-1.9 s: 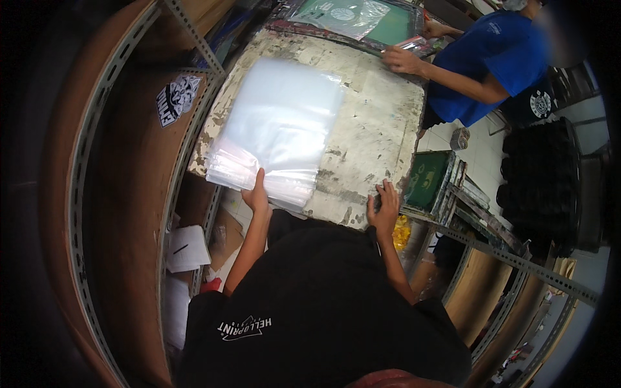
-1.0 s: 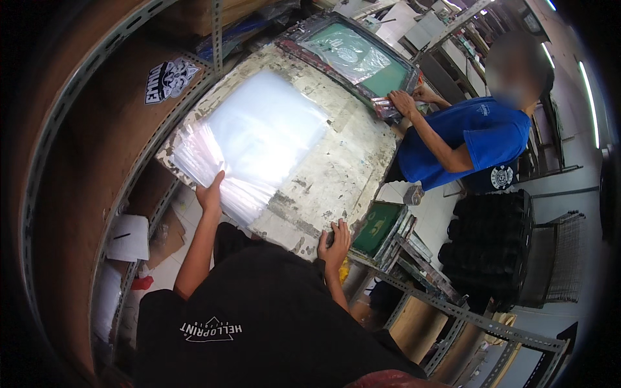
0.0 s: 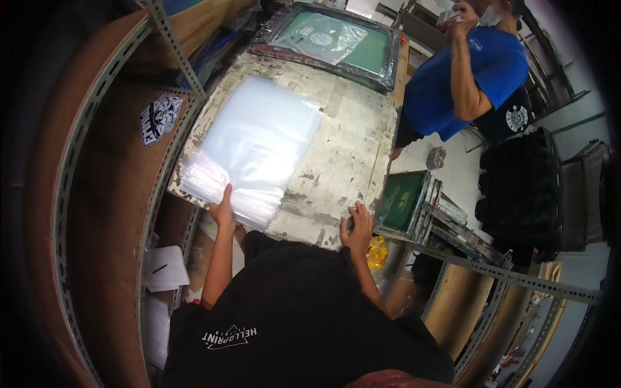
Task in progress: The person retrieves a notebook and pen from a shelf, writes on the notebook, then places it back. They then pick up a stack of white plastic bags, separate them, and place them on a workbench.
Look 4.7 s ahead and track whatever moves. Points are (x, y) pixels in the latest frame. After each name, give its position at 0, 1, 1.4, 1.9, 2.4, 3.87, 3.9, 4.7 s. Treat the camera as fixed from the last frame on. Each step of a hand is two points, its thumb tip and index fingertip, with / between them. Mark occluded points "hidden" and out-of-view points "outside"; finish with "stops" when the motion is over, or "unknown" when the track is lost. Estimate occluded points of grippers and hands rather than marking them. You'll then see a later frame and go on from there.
left hand: (229, 185)/(219, 188) (230, 193)/(207, 193) (230, 193)/(207, 193) (230, 192)/(207, 192) (230, 192)/(206, 194) (188, 159)/(171, 157) (183, 154)/(172, 152) (190, 152)/(205, 146)
right hand: (345, 219)/(352, 209) (345, 219)/(351, 209) (345, 219)/(351, 209) (345, 219)/(352, 209) (345, 219)/(351, 209) (263, 187)/(271, 173) (271, 183)/(282, 172) (294, 198)/(305, 189)

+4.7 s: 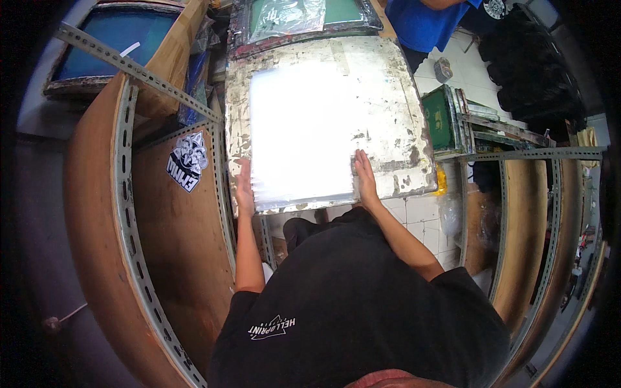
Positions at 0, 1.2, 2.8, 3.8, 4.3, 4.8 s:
stack of translucent white plastic bags: (302, 133) hidden (300, 133) (307, 146) (307, 146) hidden

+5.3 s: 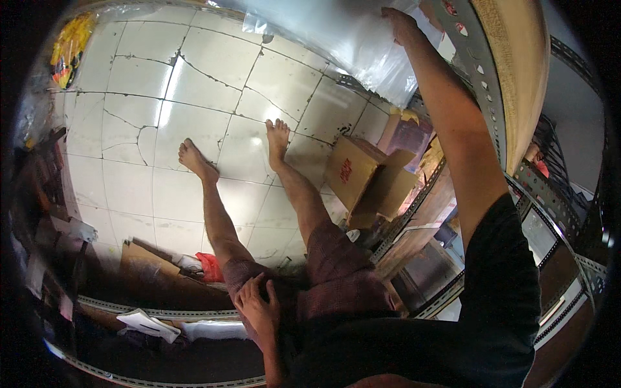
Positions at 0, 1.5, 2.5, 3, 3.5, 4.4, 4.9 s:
stack of translucent white plastic bags: (335, 29) (352, 45) (356, 48) (351, 45) (356, 48) (356, 53) (342, 96)
left hand: (269, 284)/(261, 277) (261, 283)/(255, 278) (266, 283)/(261, 279) (269, 283)/(262, 278) (262, 282)/(256, 278) (259, 260)/(254, 254) (252, 58)/(285, 60)
right hand: (382, 6)/(386, 13) (411, 44)/(408, 48) (406, 42)/(416, 47) (400, 38)/(413, 46) (407, 50)/(416, 60) (424, 49)/(436, 45) (420, 126)/(413, 121)

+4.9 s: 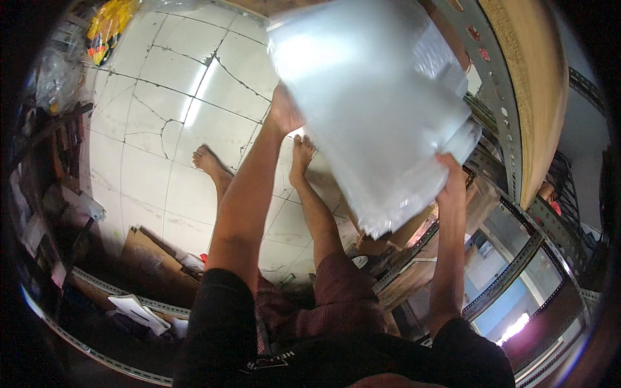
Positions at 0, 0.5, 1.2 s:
stack of translucent white plastic bags: (369, 112) (365, 184) (275, 248)
left hand: (285, 71)/(316, 76) (261, 94)/(292, 105) (199, 244)/(195, 219)
right hand: (440, 155)/(434, 149) (442, 214)/(436, 213) (383, 284)/(390, 236)

